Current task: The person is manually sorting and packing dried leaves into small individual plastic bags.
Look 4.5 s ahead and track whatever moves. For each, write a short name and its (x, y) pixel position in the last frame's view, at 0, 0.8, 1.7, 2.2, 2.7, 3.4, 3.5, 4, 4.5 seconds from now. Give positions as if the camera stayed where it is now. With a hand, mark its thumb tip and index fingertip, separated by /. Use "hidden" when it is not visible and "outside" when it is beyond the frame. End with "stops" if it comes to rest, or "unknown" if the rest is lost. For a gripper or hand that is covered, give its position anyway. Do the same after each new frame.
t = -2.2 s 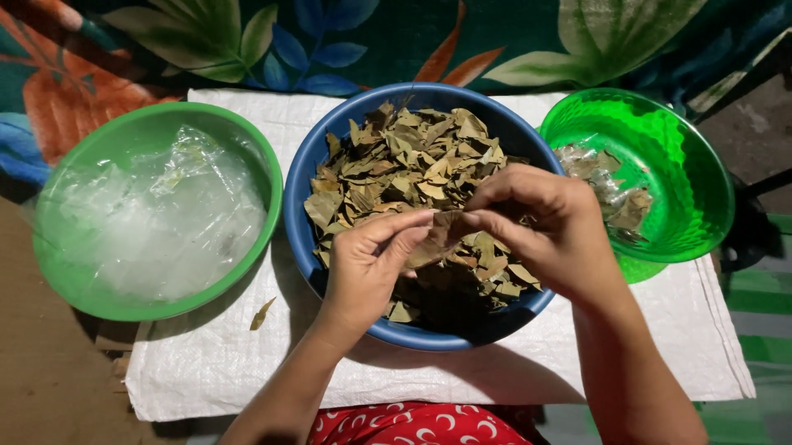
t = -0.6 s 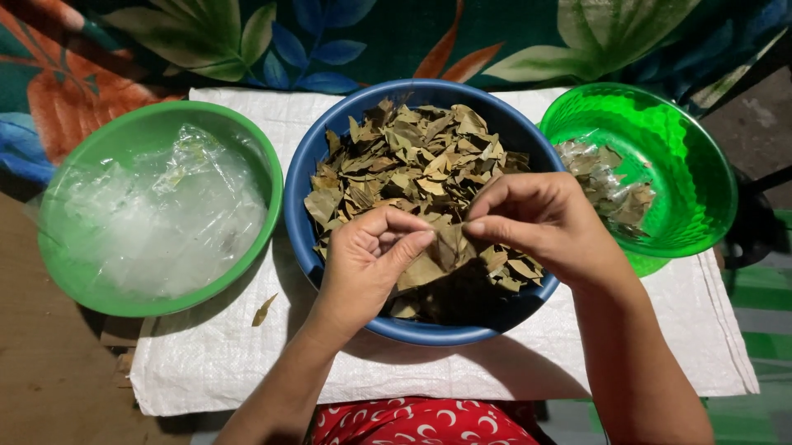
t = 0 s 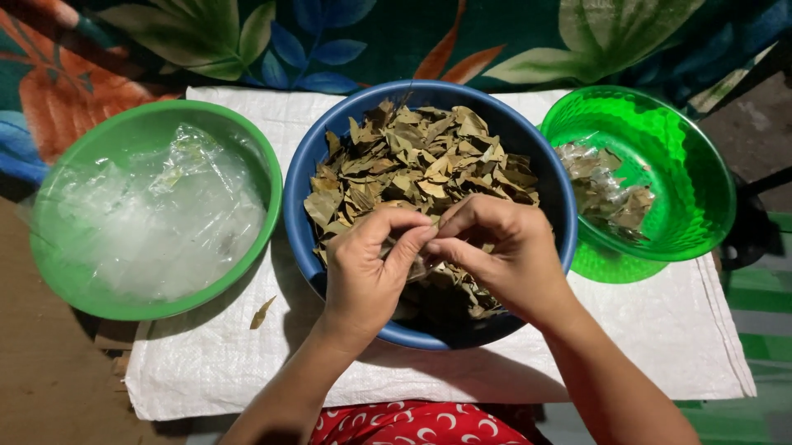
small clear plastic bag with dried leaves: (421, 251) (434, 236) (443, 230) (429, 248) (435, 248) (439, 251) (438, 248) (432, 235) (437, 236)
left hand: (430, 228)/(427, 221) (433, 247)/(415, 176) (439, 241)/(441, 178) (442, 270)/(445, 212) (441, 271)/(443, 207) (433, 250)/(450, 214) (435, 248)/(451, 210) (411, 249)/(431, 204) (405, 246)/(420, 203)
right hand: (426, 248)/(438, 244) (441, 240)/(437, 187) (441, 226)/(459, 226) (420, 249)/(446, 249) (451, 244)/(435, 237) (457, 236)/(450, 233) (456, 229)/(451, 218) (436, 261)/(435, 245) (460, 243)/(478, 239)

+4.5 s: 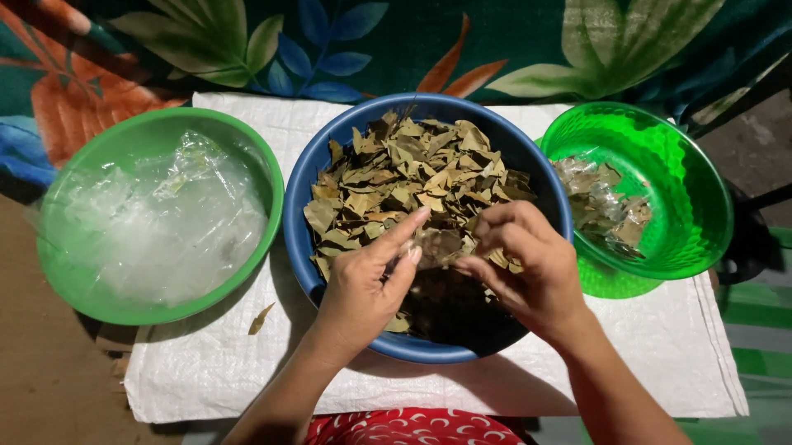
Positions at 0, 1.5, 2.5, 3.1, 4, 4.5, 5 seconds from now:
small clear plastic bag with dried leaves: (437, 248) (418, 249) (413, 256) (409, 253) (405, 283) (412, 297) (409, 290)
dried dark brown leaf: hidden (445, 230) (448, 221) (467, 223) (433, 254) (427, 287) hidden
left hand: (406, 258)/(421, 216) (401, 235)/(403, 230) (400, 226)/(418, 240) (389, 229)/(415, 237) (419, 300)/(419, 317) (433, 295)/(440, 319) (424, 259)/(440, 287)
right hand: (459, 256)/(477, 253) (458, 233)/(470, 226) (460, 220)/(469, 215) (474, 223)/(484, 218) (475, 240)/(457, 236) (455, 268)/(434, 283) (451, 312)/(431, 312)

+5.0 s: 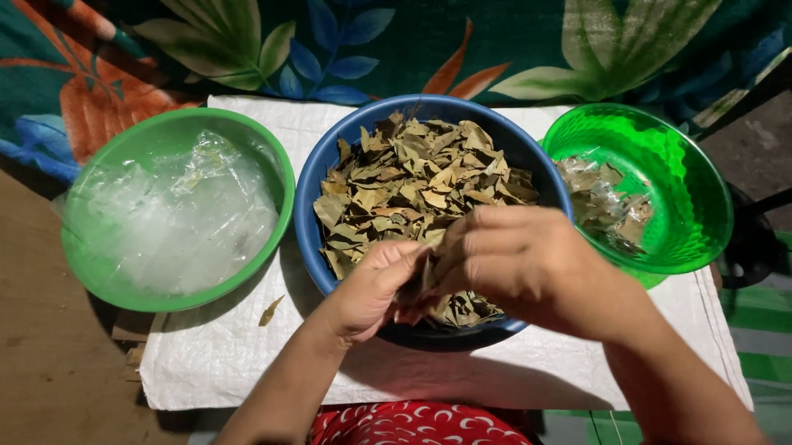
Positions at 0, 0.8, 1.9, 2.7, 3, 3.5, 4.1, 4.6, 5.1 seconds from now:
small clear plastic bag with dried leaves: (417, 277) (431, 249) (625, 189) (613, 211) stops
small clear plastic bag: hidden hidden hidden hidden hidden hidden (169, 148) (386, 269) (400, 271)
left hand: (430, 251)/(446, 278) (442, 259)/(439, 241) (436, 304)/(423, 247) (435, 300)/(430, 271) (426, 305)/(430, 274) (225, 231)/(208, 200) (159, 137)/(142, 125) (389, 242)/(375, 213) (400, 255)/(406, 253)
right hand: (458, 288)/(438, 293) (458, 241)/(446, 238) (681, 225)/(656, 177) (447, 302)/(423, 200) (453, 290)/(426, 228) (453, 268)/(436, 207) (445, 250)/(449, 187) (391, 274)/(384, 275) (415, 304)/(403, 290)

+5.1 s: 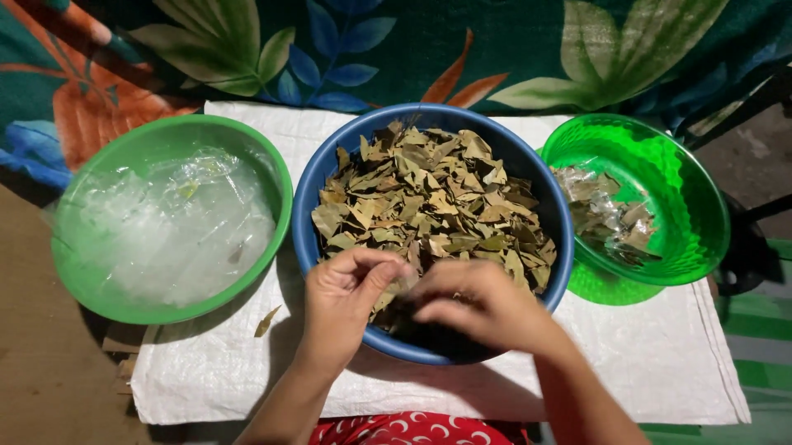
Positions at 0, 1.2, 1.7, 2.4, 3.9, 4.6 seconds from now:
small clear plastic bag: (401, 284) (414, 272) (420, 266) (417, 267) (405, 248) (368, 242)
dried tan leaf: hidden hidden (491, 213) (434, 233) (442, 246) hidden
left hand: (401, 268)/(407, 266) (418, 275)/(427, 259) (424, 260)/(419, 264) (446, 259)/(426, 245) (393, 241)/(397, 236) (365, 227)/(362, 227)
right hand: (415, 318)/(403, 303) (465, 207)/(454, 189) (490, 201)/(501, 188) (448, 238)/(466, 228) (467, 248)/(468, 243) (405, 292)/(413, 287)

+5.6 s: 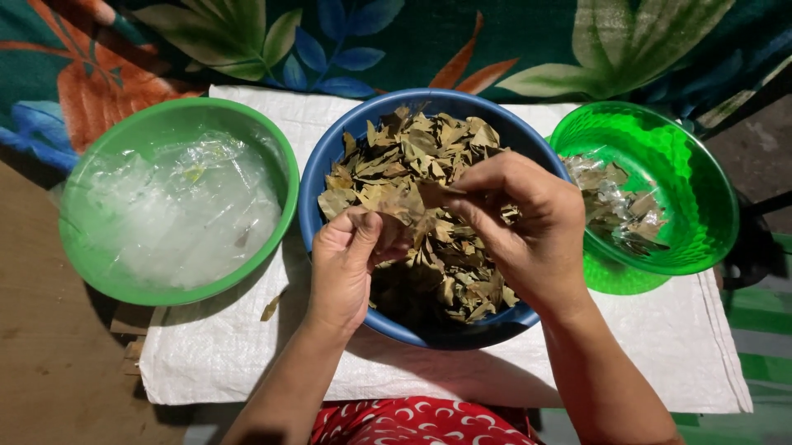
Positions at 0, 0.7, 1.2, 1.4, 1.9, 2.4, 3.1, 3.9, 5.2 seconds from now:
small clear plastic bag: (398, 222) (407, 244) (408, 236) (409, 241) (405, 248) (413, 248) (407, 250) (373, 222) (439, 241)
dried brown leaf: (438, 195) (460, 190) (459, 200) (461, 197) (446, 235) (452, 232) hidden hidden hidden
left hand: (376, 216)/(382, 222) (394, 223)/(386, 217) (387, 215)/(394, 226) (390, 222)/(398, 227) (394, 227)/(398, 227) (410, 242)/(405, 231) (436, 260)/(411, 204) (364, 219)/(363, 201) (426, 234)/(430, 226)
right hand: (444, 198)/(456, 195) (466, 193)/(484, 191) (466, 210)/(489, 186) (469, 201)/(490, 189) (462, 243)/(459, 233) (483, 228)/(493, 226) (429, 246)/(439, 241) (405, 237)/(392, 237) (461, 225)/(451, 215)

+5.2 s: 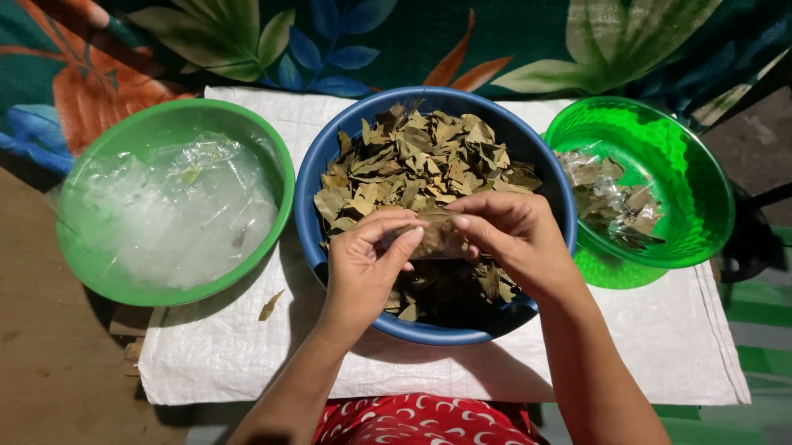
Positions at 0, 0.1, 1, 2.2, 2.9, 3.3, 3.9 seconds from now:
small clear plastic bag: (433, 237) (433, 240) (402, 235) (398, 235) (398, 232) (428, 236) (424, 249)
left hand: (419, 231)/(424, 223) (420, 230)/(424, 222) (380, 212)/(398, 209) (393, 217)/(400, 219) (387, 218)/(398, 217) (444, 248)/(439, 219) (454, 268)/(438, 201)
right hand: (455, 222)/(445, 212) (457, 221)/(447, 214) (454, 226)/(450, 213) (446, 211)/(449, 201) (428, 229)/(416, 217) (458, 230)/(458, 226) (450, 247)/(453, 244)

